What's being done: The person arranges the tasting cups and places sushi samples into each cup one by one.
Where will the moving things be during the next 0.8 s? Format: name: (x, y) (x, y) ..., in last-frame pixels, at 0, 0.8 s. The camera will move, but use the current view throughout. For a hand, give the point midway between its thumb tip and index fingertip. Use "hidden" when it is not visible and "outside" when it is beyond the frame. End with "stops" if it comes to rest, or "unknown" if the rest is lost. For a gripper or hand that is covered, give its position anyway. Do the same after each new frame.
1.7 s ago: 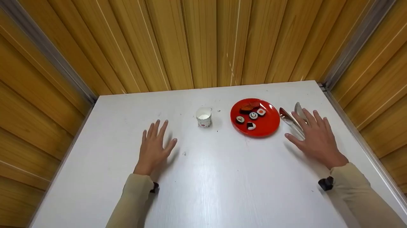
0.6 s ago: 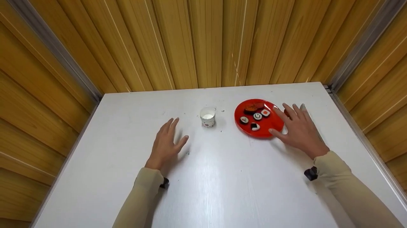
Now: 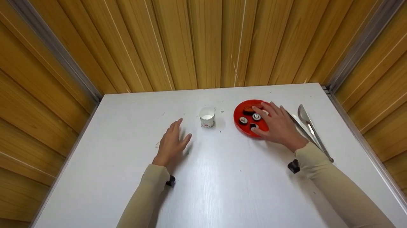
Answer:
right hand: (257, 121) (239, 119)

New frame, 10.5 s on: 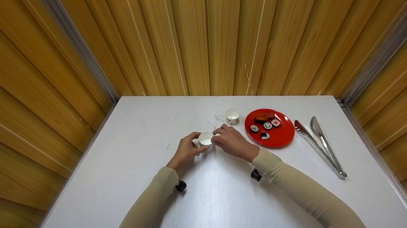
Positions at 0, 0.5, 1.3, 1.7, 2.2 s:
small white patterned paper cup: (206, 139) (206, 139) (205, 136) (206, 126) (209, 118)
right hand: (217, 145) (216, 145) (215, 137) (215, 128) (217, 121)

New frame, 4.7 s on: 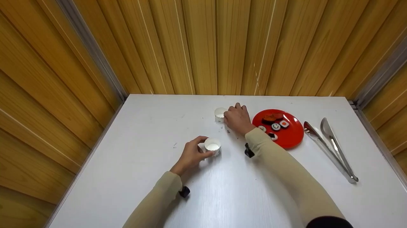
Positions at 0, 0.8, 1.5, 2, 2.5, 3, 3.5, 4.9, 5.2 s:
right hand: (229, 120) (227, 120) (225, 120) (223, 122) (220, 140) (220, 151) stops

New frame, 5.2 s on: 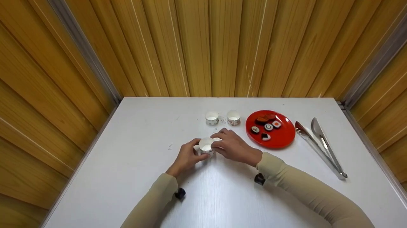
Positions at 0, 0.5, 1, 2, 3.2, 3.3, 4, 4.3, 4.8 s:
small white patterned paper cup: (206, 146) (207, 142) (217, 129) (231, 130) (235, 135) stops
right hand: (216, 151) (217, 146) (226, 133) (238, 134) (242, 141) (242, 141) (236, 139) (229, 141) (219, 147)

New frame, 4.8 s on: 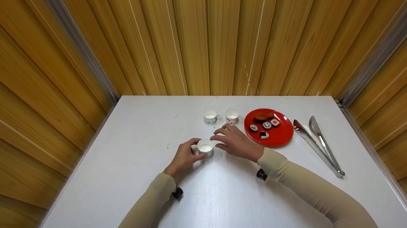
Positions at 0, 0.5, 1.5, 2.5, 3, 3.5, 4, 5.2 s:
small white patterned paper cup: (205, 147) (205, 146) (205, 146) (204, 146) (205, 144) (204, 140) (204, 132) (206, 131)
right hand: (217, 145) (216, 150) (216, 151) (216, 150) (216, 148) (215, 142) (214, 134) (214, 134)

